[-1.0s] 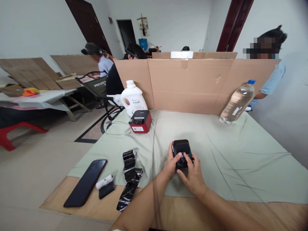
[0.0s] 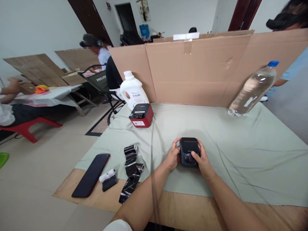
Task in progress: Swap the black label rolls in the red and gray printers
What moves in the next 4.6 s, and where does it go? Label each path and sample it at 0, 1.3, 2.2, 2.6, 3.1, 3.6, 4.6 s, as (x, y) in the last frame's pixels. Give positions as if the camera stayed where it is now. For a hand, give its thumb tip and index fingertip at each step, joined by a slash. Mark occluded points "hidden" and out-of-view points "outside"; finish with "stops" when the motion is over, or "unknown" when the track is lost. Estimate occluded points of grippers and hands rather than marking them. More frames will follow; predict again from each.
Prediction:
gray portable label printer: (189, 151) (193, 159) (190, 159) (190, 159) (190, 159) (189, 162) (190, 159)
black label roll: hidden (194, 156) (189, 155) (189, 155) (187, 152) (158, 156) (113, 157)
left hand: (183, 146)/(180, 138) (185, 151)/(187, 144) (181, 147)/(183, 147) (180, 147)/(183, 148) (178, 146)/(182, 147) (160, 157)/(159, 149) (141, 171)/(147, 167)
right hand: (192, 150)/(196, 140) (205, 144)/(202, 150) (192, 153)/(190, 150) (190, 156)/(191, 153) (191, 153)/(193, 152) (192, 161)/(192, 155) (200, 157)/(199, 156)

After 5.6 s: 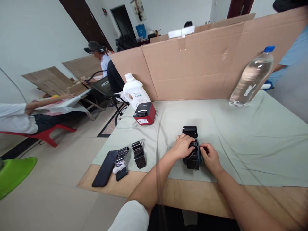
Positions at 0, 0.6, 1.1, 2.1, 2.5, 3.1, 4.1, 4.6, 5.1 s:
gray portable label printer: (192, 151) (191, 150) (191, 151) (190, 151) (191, 151) (191, 153) (190, 144) (241, 115) (246, 116)
left hand: (194, 148)/(196, 142) (179, 135)/(179, 127) (185, 138)/(184, 136) (186, 140)/(187, 137) (188, 143)/(187, 137) (192, 148)/(190, 138) (185, 137)/(183, 134) (190, 140)/(187, 141) (194, 145)/(191, 145)
right hand: (201, 147)/(200, 148) (201, 147)/(200, 147) (200, 147)/(201, 145) (193, 157)/(190, 152) (197, 152)/(196, 143) (199, 151)/(200, 140) (199, 146)/(199, 141) (245, 115)/(247, 115) unknown

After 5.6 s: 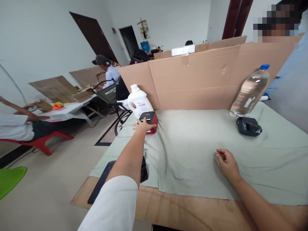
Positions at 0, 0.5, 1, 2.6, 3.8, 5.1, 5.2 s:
red and black label printer: (148, 122) (177, 133) (196, 152) (197, 157) stops
black label roll: (140, 156) (140, 156) (140, 156) (140, 156) hidden (184, 163) (193, 154)
black label roll: hidden hidden hidden (196, 154) (149, 158) (146, 158) (146, 158)
left hand: (157, 124)/(146, 118) (181, 135)/(172, 127) (206, 170)/(193, 152) (185, 152)/(185, 141) (151, 159)/(154, 153) (183, 171)/(189, 160) (192, 160)/(198, 150)
right hand: (218, 154)/(217, 151) (217, 155)/(215, 154) (216, 154)/(215, 155) (217, 157)/(210, 147) (213, 154)/(208, 150) stops

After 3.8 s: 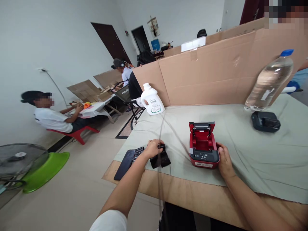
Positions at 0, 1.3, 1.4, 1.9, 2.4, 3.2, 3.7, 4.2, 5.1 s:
red and black label printer: (204, 150) (203, 150) (204, 149) (204, 148) (203, 148) (203, 147) (203, 149) (186, 135) (166, 123)
black label roll: hidden (189, 151) (199, 145) (203, 143) (204, 143) hidden hidden hidden hidden
left hand: (162, 150)/(164, 145) (189, 158)/(195, 149) (198, 150)/(204, 142) (204, 144)/(207, 141) (197, 134)/(198, 126) (194, 154)/(197, 147) (190, 153)/(192, 140) (175, 131)/(179, 130) unknown
right hand: (220, 147)/(216, 143) (219, 148)/(215, 144) (219, 148)/(215, 144) (213, 162)/(210, 150) (202, 166)/(207, 152) (201, 163)/(210, 146) (219, 149)/(213, 144) (211, 153)/(205, 148) (207, 153)/(202, 152)

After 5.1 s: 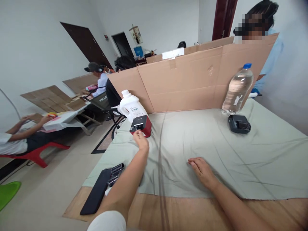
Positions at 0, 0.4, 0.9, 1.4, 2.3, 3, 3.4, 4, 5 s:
gray portable label printer: (239, 124) (239, 124) (237, 122) (188, 142) (185, 155) (187, 155) (187, 156) (188, 160) (188, 162)
red and black label printer: (150, 132) (140, 127) stops
right hand: (191, 162)/(188, 161) (193, 170)/(190, 168) (230, 128)/(241, 120) (191, 153)/(193, 139) (191, 152)/(193, 144) (191, 154)/(192, 143) (193, 155)/(192, 142) (197, 147)/(194, 147) (194, 150)/(191, 147)

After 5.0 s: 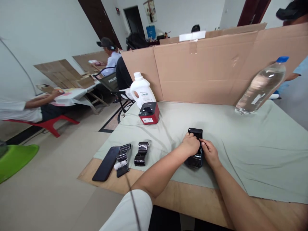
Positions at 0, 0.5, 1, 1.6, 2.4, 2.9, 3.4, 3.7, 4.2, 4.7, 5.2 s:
black label roll with long tail: (194, 146) (188, 142) (144, 159) stops
black label roll: (143, 146) (143, 146) (145, 138) (148, 127) (195, 147) (195, 148) (195, 147) (194, 147) hidden hidden hidden
left hand: (200, 147)/(199, 148) (187, 147)/(189, 141) (144, 150)/(148, 148) (148, 133)/(150, 126) (195, 151)/(198, 145) (195, 150)/(198, 145) (194, 151)/(196, 141) (193, 154)/(188, 137) (194, 155)/(187, 138) (190, 151)/(186, 137) (189, 151)/(187, 140)
right hand: (202, 142)/(198, 139) (202, 142)/(198, 140) (201, 143)/(198, 139) (202, 142)/(198, 140) (202, 142)/(198, 140) (201, 142)/(198, 140) (203, 142)/(199, 141) (208, 141)/(203, 134) (202, 142)/(198, 140) (194, 149)/(198, 140) (195, 149)/(195, 141)

